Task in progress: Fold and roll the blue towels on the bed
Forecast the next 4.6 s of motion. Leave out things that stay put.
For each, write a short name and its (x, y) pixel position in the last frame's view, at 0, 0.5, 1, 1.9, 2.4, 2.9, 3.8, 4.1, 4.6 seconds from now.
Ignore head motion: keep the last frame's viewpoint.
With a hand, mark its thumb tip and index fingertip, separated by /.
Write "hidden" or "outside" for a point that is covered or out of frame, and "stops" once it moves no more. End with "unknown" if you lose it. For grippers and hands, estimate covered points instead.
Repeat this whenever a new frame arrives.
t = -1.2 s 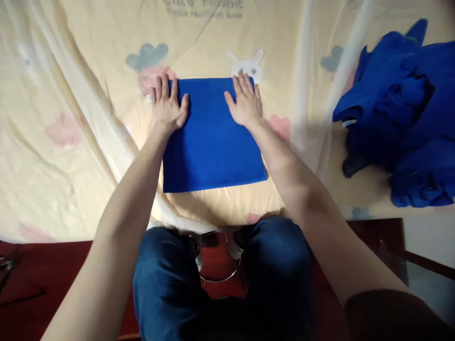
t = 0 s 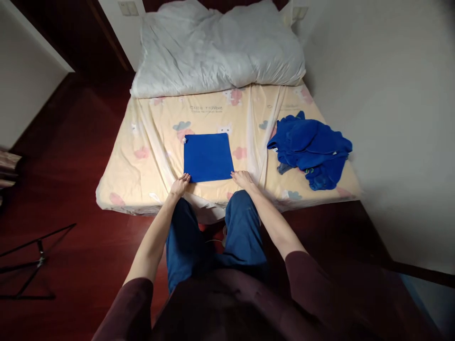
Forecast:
blue towel: (208, 157) (207, 167) stops
left hand: (185, 185)/(192, 177) (184, 192)/(191, 188) (182, 188)/(187, 185) (184, 185)/(185, 184) (184, 183)/(185, 183) (183, 183)/(185, 183) (190, 190)/(194, 184) (185, 188)/(193, 179) (185, 184)/(191, 178)

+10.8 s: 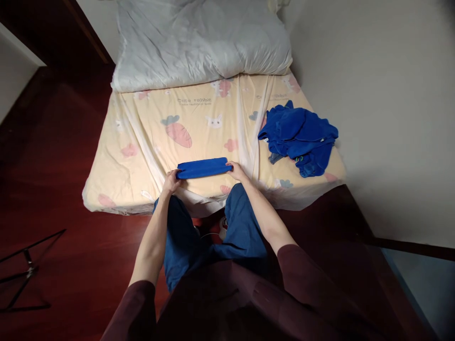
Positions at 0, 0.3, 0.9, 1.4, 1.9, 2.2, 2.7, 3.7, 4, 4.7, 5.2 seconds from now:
blue towel: (203, 169) (203, 169) (203, 171) (205, 171) (206, 170) (209, 169) (201, 155) (131, 168) (122, 162) (121, 167) (124, 167)
left hand: (180, 179)/(182, 170) (180, 172)/(178, 169) (179, 172)/(177, 169) (183, 174)/(181, 169) (186, 178)/(190, 171) (186, 177)/(189, 170) (186, 178)/(181, 164) (132, 192)/(131, 183) (126, 184)/(120, 182) (126, 185)/(122, 175) (128, 185)/(124, 183)
right hand: (228, 171)/(225, 165) (227, 165)/(227, 163) (227, 166)/(228, 164) (229, 164)/(229, 164) (219, 169)/(220, 174) (219, 163)/(221, 164) (202, 146)/(206, 144) (82, 174)/(90, 162) (74, 165)/(83, 156) (79, 167)/(83, 159) (84, 164)/(88, 157)

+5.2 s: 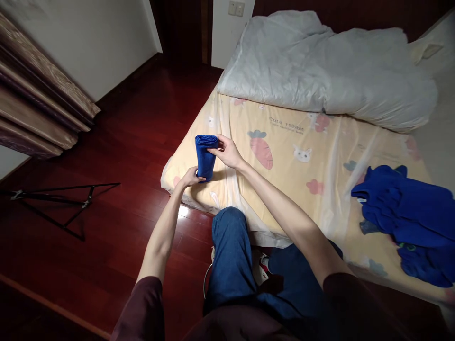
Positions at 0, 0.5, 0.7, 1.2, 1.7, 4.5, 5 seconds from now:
blue towel: (206, 157) (205, 150) (207, 146) stops
blue towel: hidden hidden hidden hidden (425, 204) (169, 238) (183, 233)
left hand: (208, 178)/(203, 174) (203, 172)/(191, 156) (191, 199)/(183, 190) (249, 246)/(244, 226) (256, 219)/(251, 211) unknown
right hand: (206, 149)/(208, 143) (207, 152)/(214, 128) (240, 171)/(250, 155) (362, 262)/(352, 256) (410, 215)/(412, 208) (302, 309)/(294, 299) (348, 261)/(348, 263)

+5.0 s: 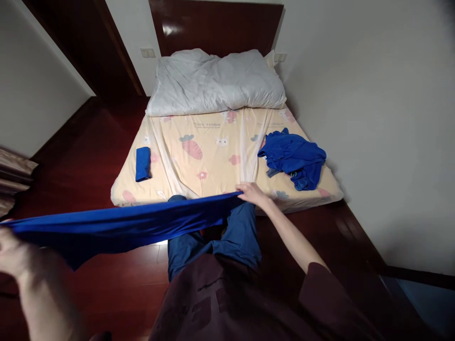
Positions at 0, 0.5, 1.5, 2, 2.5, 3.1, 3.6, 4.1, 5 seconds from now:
blue towel: (128, 225) (202, 166) (210, 144) (210, 170) (211, 174) (208, 179) (211, 184) (209, 173) (209, 170)
right hand: (239, 196)/(238, 196) (280, 150)/(286, 150) (284, 131)/(282, 128) (261, 182)/(258, 182) (263, 186)/(261, 185) (258, 168)/(255, 166) unknown

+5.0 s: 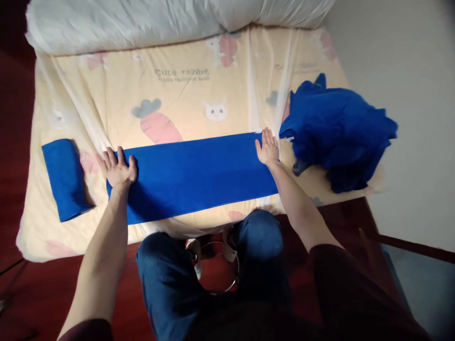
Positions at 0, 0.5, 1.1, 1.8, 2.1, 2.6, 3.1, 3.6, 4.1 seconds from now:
left hand: (133, 156)/(120, 147) (172, 168)/(164, 152) (152, 189)/(141, 175) (156, 205)/(153, 188) (126, 219)/(111, 205) (151, 248)/(142, 231) (181, 294)/(171, 274) stops
right hand: (258, 141)/(265, 130) (222, 156)/(224, 137) (246, 169)/(245, 155) (245, 190)/(239, 174) (279, 187)/(282, 172) (272, 197)/(269, 185) (242, 269)/(238, 253) (211, 225)/(209, 225) (209, 210)/(204, 209)

